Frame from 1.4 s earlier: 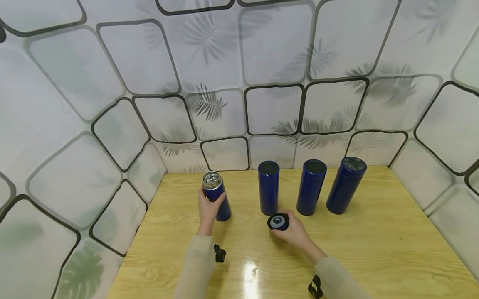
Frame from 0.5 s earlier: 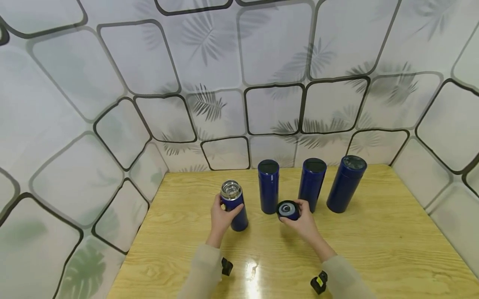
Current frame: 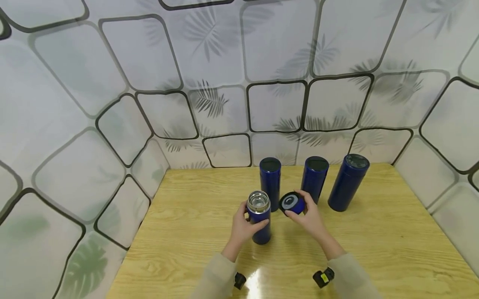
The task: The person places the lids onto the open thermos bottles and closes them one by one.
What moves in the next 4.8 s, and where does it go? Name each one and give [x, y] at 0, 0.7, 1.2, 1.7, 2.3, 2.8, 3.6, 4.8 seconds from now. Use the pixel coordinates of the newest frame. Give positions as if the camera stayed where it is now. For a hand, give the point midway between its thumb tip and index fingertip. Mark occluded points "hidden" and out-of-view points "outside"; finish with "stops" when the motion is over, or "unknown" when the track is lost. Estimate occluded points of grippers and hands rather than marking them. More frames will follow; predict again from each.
blue thermos bottle: [260, 218] [282, 231] stops
blue thermos lid with black top: [293, 203] [306, 199] [304, 199] [293, 205] [285, 212] stops
left hand: [261, 209] [284, 223] [285, 224] [282, 223] [282, 224] [282, 225] [284, 221] [285, 221]
right hand: [290, 201] [305, 198] [303, 200] [292, 205] [280, 211] [279, 212] [283, 210] [285, 210]

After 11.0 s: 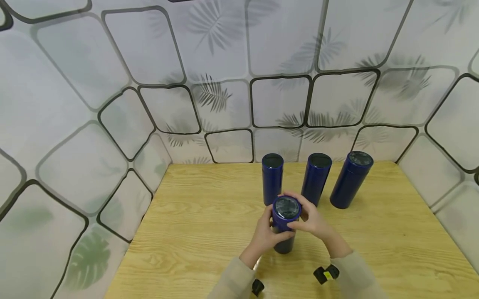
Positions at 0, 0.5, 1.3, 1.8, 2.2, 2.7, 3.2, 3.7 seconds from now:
blue thermos bottle: [284, 232] [284, 233] [285, 233] [285, 231] [285, 231] [285, 232] [281, 226] [255, 204]
blue thermos lid with black top: [286, 209] [286, 209] [286, 209] [287, 209] [287, 210] [286, 209] [281, 206] [253, 185]
left hand: [287, 217] [287, 217] [287, 218] [288, 218] [287, 218] [287, 218] [283, 214] [255, 193]
right hand: [285, 207] [285, 208] [285, 209] [285, 208] [286, 209] [286, 209] [289, 211] [288, 226]

